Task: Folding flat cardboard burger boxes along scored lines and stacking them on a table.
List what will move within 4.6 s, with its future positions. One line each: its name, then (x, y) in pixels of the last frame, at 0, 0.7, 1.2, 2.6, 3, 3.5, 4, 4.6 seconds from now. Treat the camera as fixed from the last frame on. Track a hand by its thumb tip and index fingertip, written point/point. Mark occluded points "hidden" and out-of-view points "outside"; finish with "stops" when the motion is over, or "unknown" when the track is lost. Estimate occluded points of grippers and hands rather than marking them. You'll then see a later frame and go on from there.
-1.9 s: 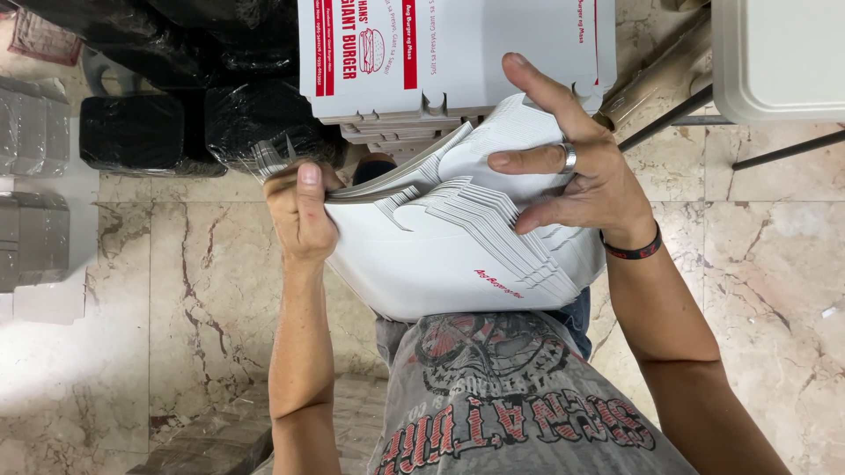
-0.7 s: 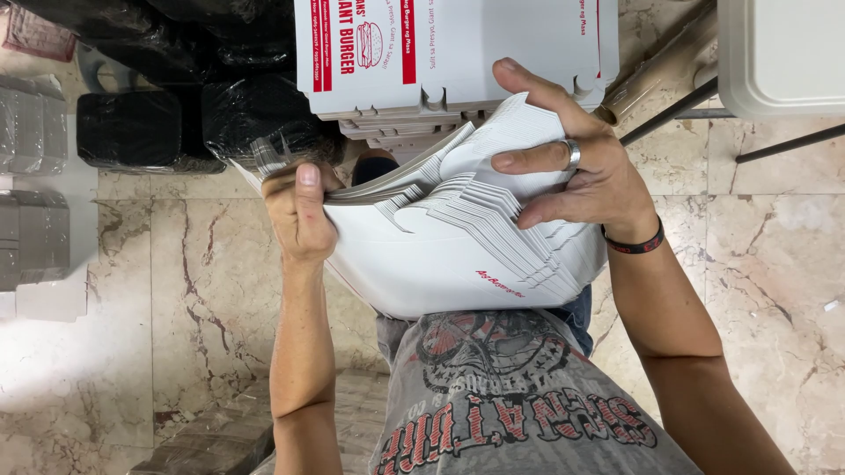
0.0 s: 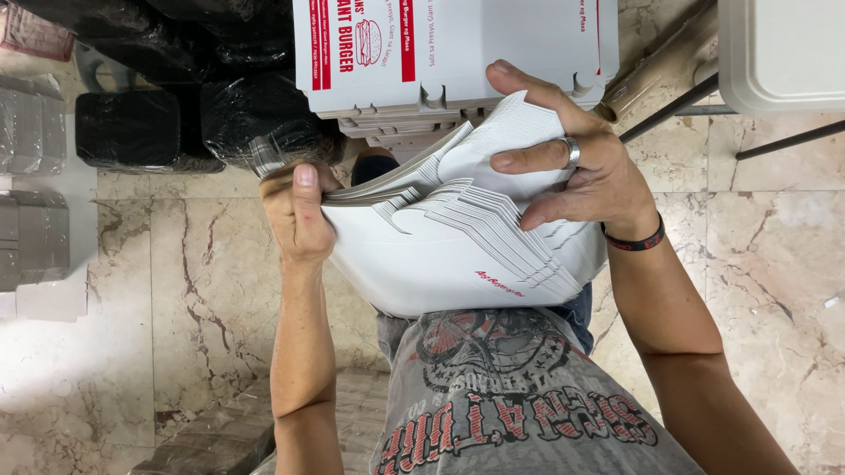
right hand: (523, 225)/(501, 164) (514, 219)/(500, 169) (503, 186)/(494, 164) (505, 195)/(478, 174) (502, 234)/(486, 168) (499, 203)/(475, 177) (497, 240)/(484, 175) (494, 212)/(488, 174)

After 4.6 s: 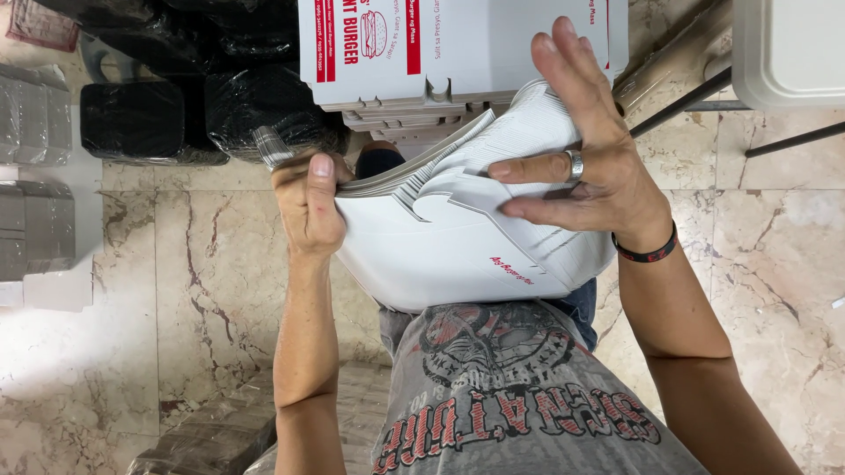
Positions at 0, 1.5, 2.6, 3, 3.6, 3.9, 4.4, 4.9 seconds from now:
stack of flat burger boxes: (449, 222) (440, 196) hidden hidden (458, 181) (437, 107) outside outside
few flat burger boxes: hidden (437, 176) outside outside outside outside outside hidden
left hand: (321, 158)/(355, 187) (438, 76)/(405, 27) unknown
right hand: (499, 205)/(494, 167) (552, 123)/(561, 129) outside outside/(584, 16) (620, 137)/(634, 167) (623, 60)/(628, 92) outside outside/(605, 13)

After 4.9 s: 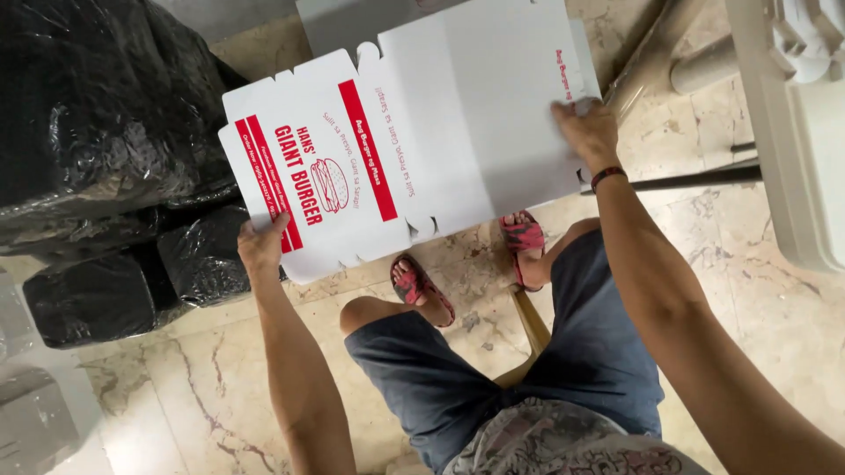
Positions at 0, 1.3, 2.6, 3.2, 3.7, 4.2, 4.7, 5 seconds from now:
stack of flat burger boxes: (409, 135) (421, 172) stops
left hand: (293, 216)/(263, 222) outside outside outside outside outside outside outside
right hand: (542, 109)/(575, 112) outside outside outside outside outside outside outside

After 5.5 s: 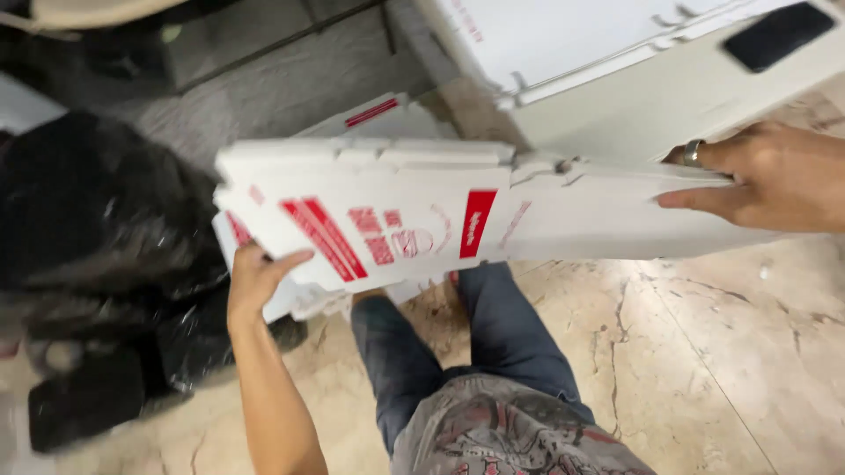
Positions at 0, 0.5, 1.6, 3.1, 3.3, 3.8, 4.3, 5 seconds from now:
stack of flat burger boxes: (488, 211) (383, 401) (419, 383) (376, 337) (365, 354) (379, 364) (389, 352) (425, 392)
left hand: (310, 254)/(300, 241) outside/(241, 437) outside/(215, 431) (253, 405)/(229, 420) (244, 421)/(236, 425) (277, 441)/(299, 436) (276, 390)/(251, 392) (266, 323)/(307, 343)
right hand: (671, 205)/(665, 165) (529, 333)/(541, 303) (619, 273)/(609, 216) (464, 265)/(496, 265) (425, 271)/(469, 274) (396, 250)/(396, 224) (352, 262)/(383, 238) (299, 374)/(344, 337)

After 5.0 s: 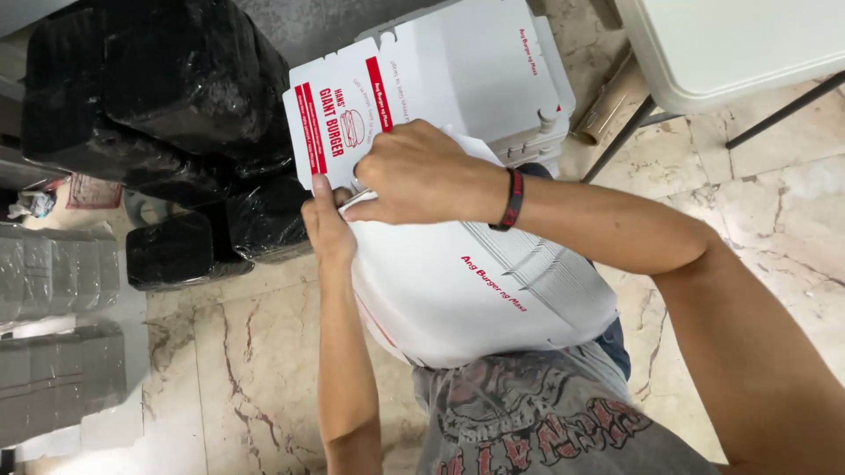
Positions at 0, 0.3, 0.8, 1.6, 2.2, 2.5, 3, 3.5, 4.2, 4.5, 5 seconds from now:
left hand: (323, 178)/(359, 210) (303, 213)/(342, 251) (301, 230)/(340, 267) (306, 232)/(341, 266) (309, 235)/(345, 272) (310, 235)/(343, 263) (312, 236)/(344, 265) (318, 234)/(346, 266) (319, 233)/(351, 259) stops
right hand: (349, 217)/(397, 194) (494, 225)/(451, 213) (497, 259)/(476, 253) (497, 272)/(459, 222) (485, 219)/(455, 200) (501, 282)/(460, 221) (500, 269)/(461, 219) (496, 282)/(459, 226) (484, 244)/(449, 222) (484, 276)/(454, 225) (475, 231)/(449, 224)

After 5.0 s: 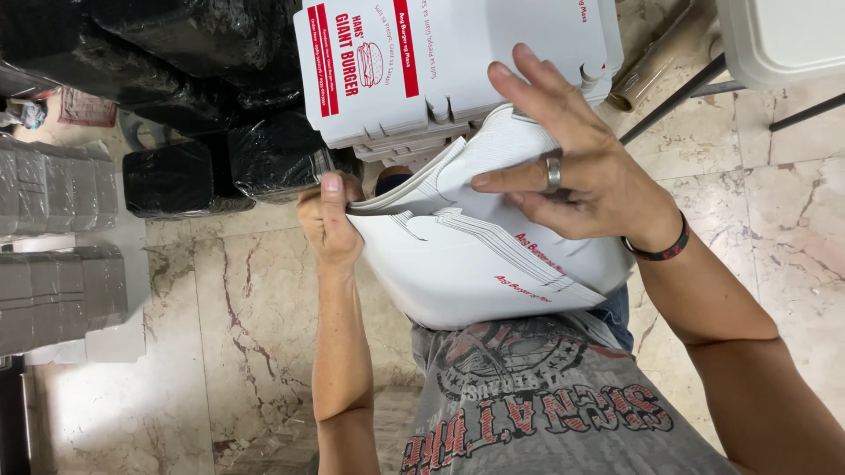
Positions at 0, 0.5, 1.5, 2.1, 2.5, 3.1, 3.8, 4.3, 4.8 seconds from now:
stack of flat burger boxes: (475, 235) (479, 239) (480, 238) (483, 216) (446, 205) (445, 191) outside outside outside
left hand: (331, 179)/(362, 213) (332, 180)/(361, 216) (338, 180)/(368, 214) (524, 97)/(504, 113) (278, 200)/(285, 217) (301, 203)/(303, 202) (305, 53)/(293, 59) (361, 23)/(317, 5) unknown
right hand: (508, 199)/(481, 189) (507, 248)/(485, 189) (506, 248)/(487, 191) (573, 174)/(634, 133) (595, 151)/(633, 150) (611, 132)/(644, 148) outside outside outside/(750, 21)

